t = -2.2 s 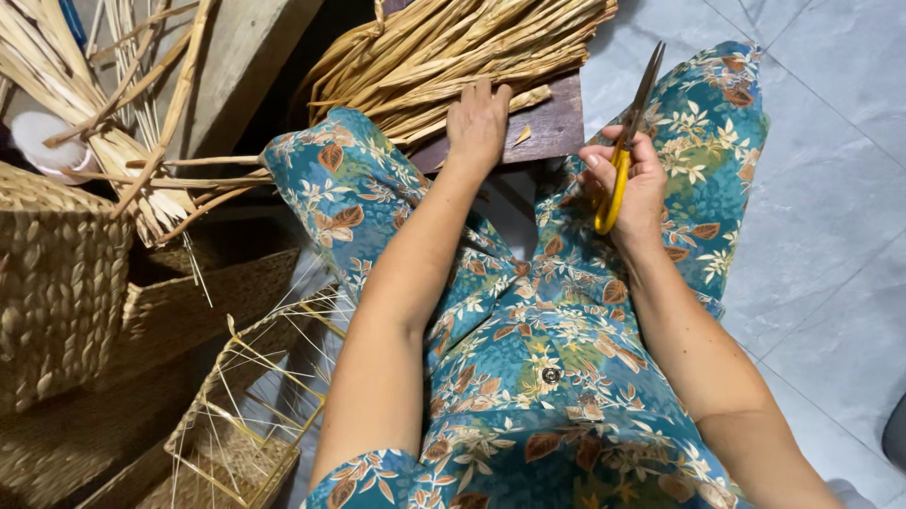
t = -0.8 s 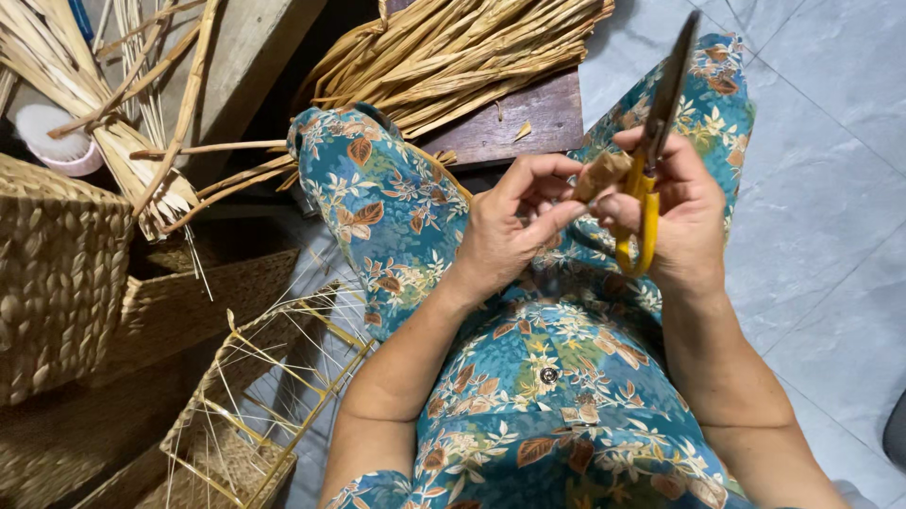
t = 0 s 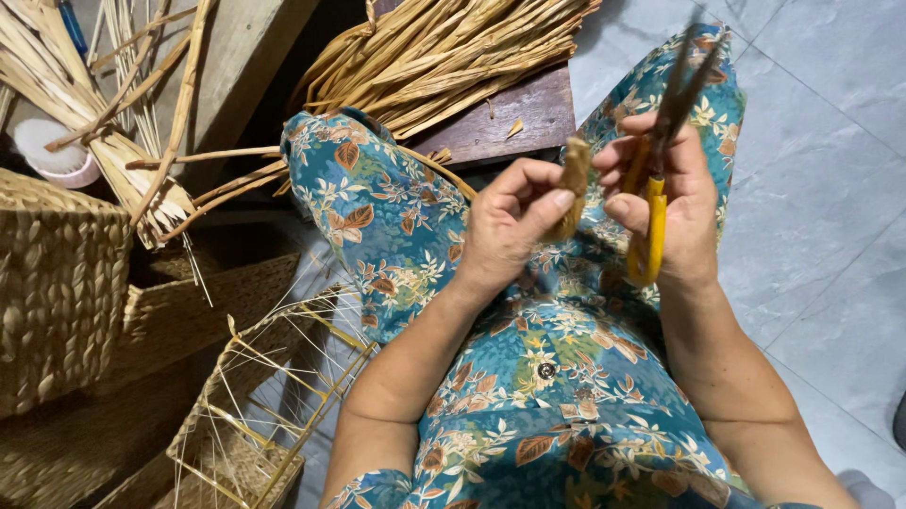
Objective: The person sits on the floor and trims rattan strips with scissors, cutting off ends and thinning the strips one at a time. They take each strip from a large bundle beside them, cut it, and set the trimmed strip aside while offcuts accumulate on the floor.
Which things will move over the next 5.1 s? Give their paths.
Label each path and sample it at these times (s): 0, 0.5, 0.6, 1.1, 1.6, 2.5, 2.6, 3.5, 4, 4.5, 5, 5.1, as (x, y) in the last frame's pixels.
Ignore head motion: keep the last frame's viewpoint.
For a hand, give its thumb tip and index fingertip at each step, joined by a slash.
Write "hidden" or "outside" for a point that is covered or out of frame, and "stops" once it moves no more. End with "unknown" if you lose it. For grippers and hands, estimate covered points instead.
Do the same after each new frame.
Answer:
yellow-handled scissors: (657, 167) (603, 214) (603, 216) (600, 226) (625, 211) (840, 284) (857, 336) (702, 189) (699, 179) (686, 150) (733, 116) (733, 114)
dried rattan strip: (524, 254) (522, 246) (525, 245) (528, 247) (531, 247) (581, 239) (597, 264) (553, 291) (553, 294) (552, 261) (539, 222) (489, 173)
left hand: (567, 195)/(569, 183) (541, 186)/(544, 166) (545, 189)/(548, 171) (552, 195)/(552, 177) (564, 196)/(559, 181) (456, 145)/(473, 133) (436, 140)/(457, 125) (535, 200)/(554, 182) (542, 208)/(563, 193) (616, 304)/(630, 261) (597, 247)/(596, 241) (525, 172)/(526, 163)
right hand: (605, 199)/(635, 132) (568, 255)/(601, 170) (564, 259)/(594, 174) (561, 261)/(581, 191) (583, 235)/(601, 185) outside outside (658, 223)/(670, 154) (660, 202)/(671, 162) (668, 161)/(662, 143) (760, 131)/(709, 118) (761, 131)/(709, 121)

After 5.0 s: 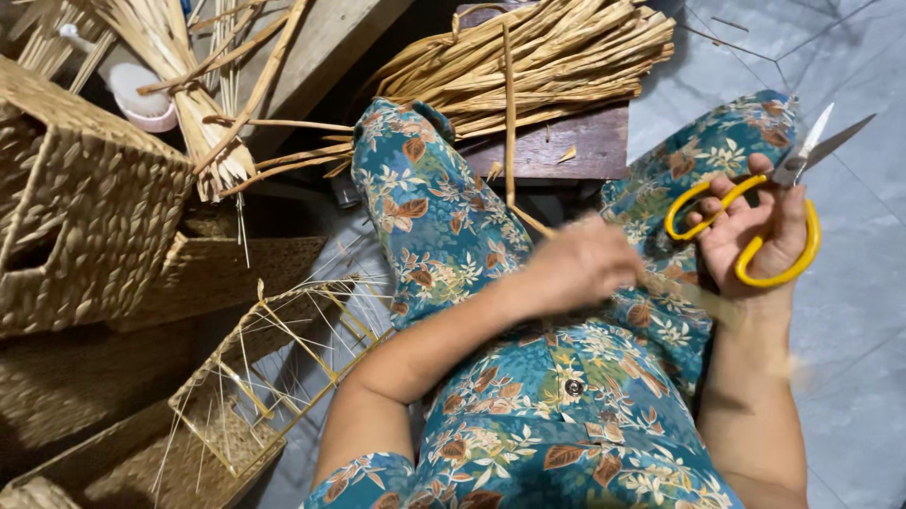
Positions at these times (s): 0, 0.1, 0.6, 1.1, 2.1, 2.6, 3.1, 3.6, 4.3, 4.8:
yellow-handled scissors: (781, 178) (782, 177) (780, 178) (786, 181) (768, 180) (762, 189) (814, 208) (799, 213) (755, 209) (764, 224)
dried rattan strip: (573, 247) (540, 191) outside (304, 6) stops
dried rattan strip: hidden hidden hidden hidden (481, 129) (549, 193) (568, 235) (571, 255) (592, 217) (587, 229)
left hand: (632, 279)/(631, 273) (581, 194)/(583, 187) outside unknown
right hand: (807, 197)/(757, 177) (808, 197)/(757, 180) (796, 196)/(753, 178) (793, 204)/(755, 182) (779, 200)/(740, 169) (722, 208)/(747, 163) (724, 234)/(778, 189) (711, 243)/(759, 195) (682, 239)/(724, 190) (671, 242)/(733, 199)

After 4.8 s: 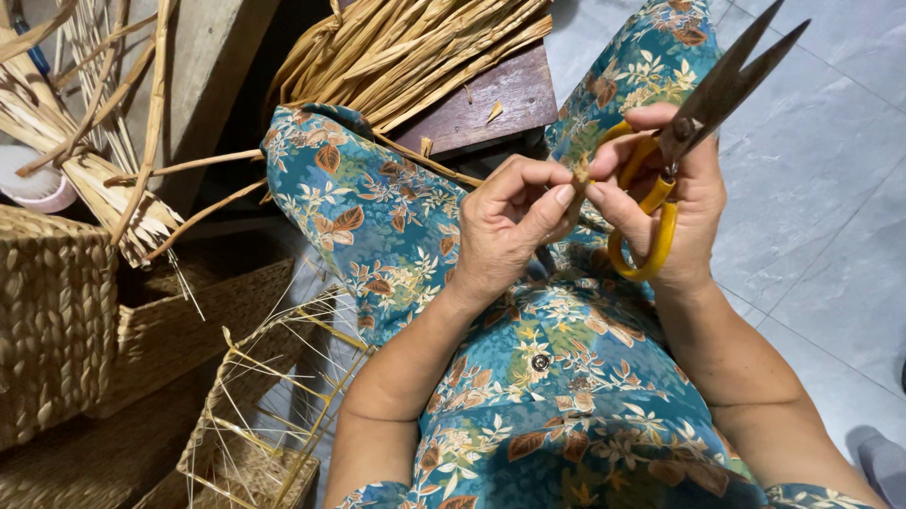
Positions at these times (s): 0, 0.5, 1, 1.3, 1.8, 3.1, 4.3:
yellow-handled scissors: (675, 146) (643, 153) (594, 208) (582, 207) (584, 211) (727, 140) (637, 179)
dried rattan strip: (503, 195) (507, 205) (515, 214) (518, 212) (521, 216) (530, 218) (546, 221)
left hand: (565, 193)/(567, 183) (558, 196)/(553, 186) (521, 174)/(523, 154) (517, 174)/(516, 154) (519, 167)/(517, 157) (617, 261)/(623, 265) (513, 161)/(529, 152)
right hand: (590, 186)/(638, 127) (583, 193)/(612, 139) (553, 251)/(587, 159) (543, 254)/(573, 164) (543, 249)/(575, 172) (671, 168)/(707, 134) (608, 207)/(618, 148)

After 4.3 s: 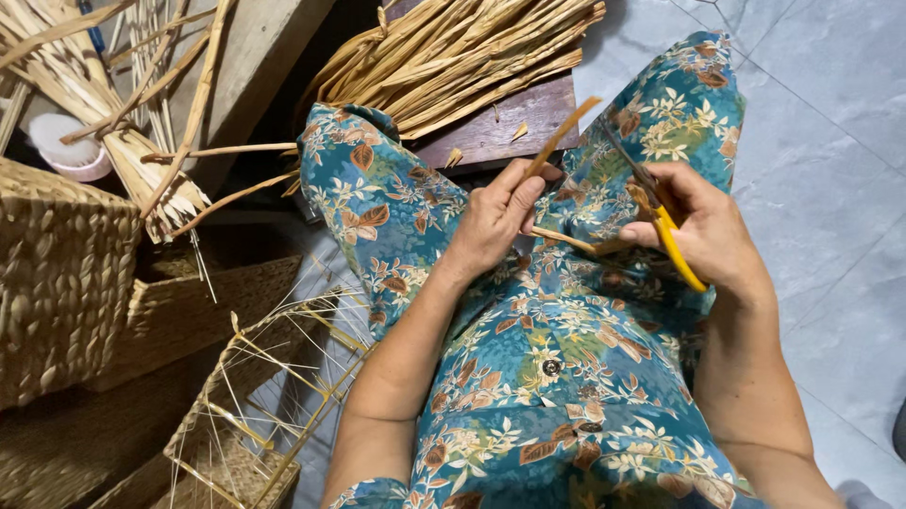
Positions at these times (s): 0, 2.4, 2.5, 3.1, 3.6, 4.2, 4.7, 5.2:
yellow-handled scissors: (655, 209) (695, 143) (695, 142) (691, 153) (684, 154) (703, 140) (715, 139) (738, 158)
dried rattan strip: (566, 240) outside outside (146, 10) stops
dried rattan strip: hidden hidden hidden hidden (427, 132) (459, 163) (486, 200) (514, 247)
dried rattan strip: hidden hidden hidden hidden (482, 106) (520, 111) (492, 103) (492, 103)
left hand: (540, 180)/(555, 174) outside unknown
right hand: (625, 233)/(639, 179) (677, 146)/(676, 131) (675, 148)/(675, 131) (674, 155)/(672, 137) (666, 159)/(662, 138) (664, 156)/(682, 125) (668, 155)/(695, 121) (658, 189)/(701, 141)

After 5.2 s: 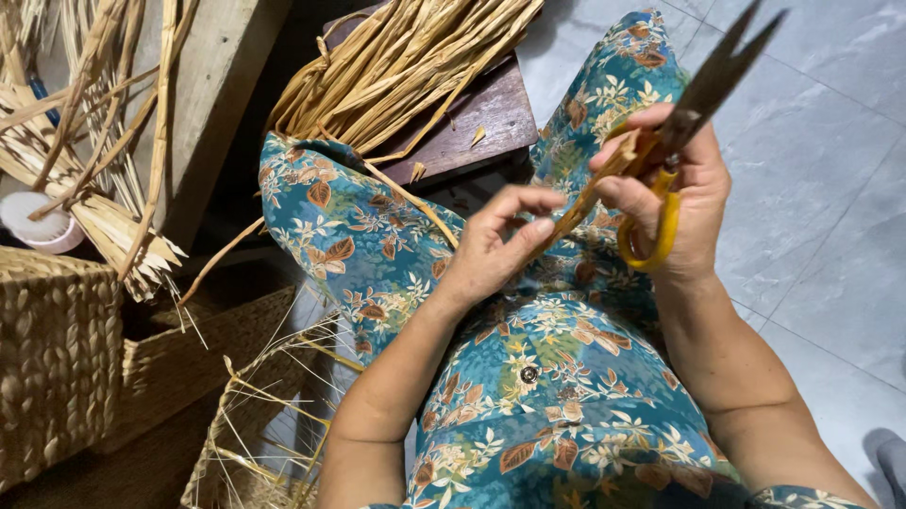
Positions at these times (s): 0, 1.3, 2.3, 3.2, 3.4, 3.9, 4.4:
yellow-handled scissors: (671, 141) (573, 215) (582, 218) (783, 128) (866, 174) (775, 142) (678, 176)
dried rattan strip: (474, 257) (465, 272) (464, 265) (530, 225) (572, 209) (517, 243) (526, 283)
left hand: (549, 223)/(557, 201) (525, 182)/(527, 174) (540, 190)/(542, 185) (607, 286)/(617, 279) (538, 199)/(572, 186) (391, 157)/(423, 132) (510, 201)/(521, 185)
right hand: (600, 182)/(635, 129) (529, 258)/(561, 171) (541, 252)/(565, 175) (722, 152)/(755, 121) (861, 188)/(868, 138) (739, 164)/(751, 140) (644, 201)/(653, 149)

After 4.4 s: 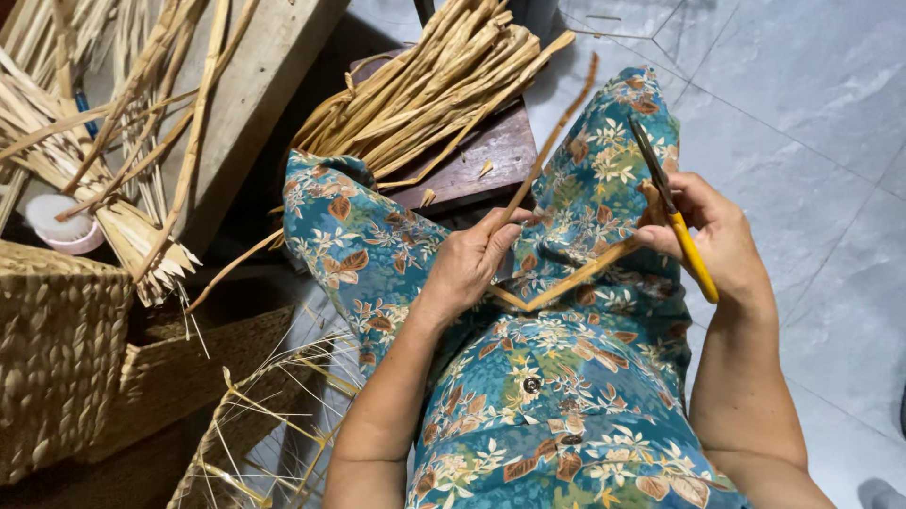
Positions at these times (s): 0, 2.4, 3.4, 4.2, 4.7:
yellow-handled scissors: (672, 212) (660, 163) (641, 174) (598, 198) (610, 226)
dried rattan strip: (529, 305) (75, 108) (164, 107) stops
dried rattan strip: (444, 153) (444, 153) (437, 156) (527, 264) (534, 263)
left hand: (518, 227)/(528, 213) (242, 68)/(160, 27) (449, 144)/(446, 142) (555, 294)/(551, 282) (525, 209)/(533, 189)
right hand: (641, 234)/(649, 188) (647, 167)/(642, 153) (625, 180)/(622, 161) (568, 209)/(584, 176) (569, 238)/(588, 203)

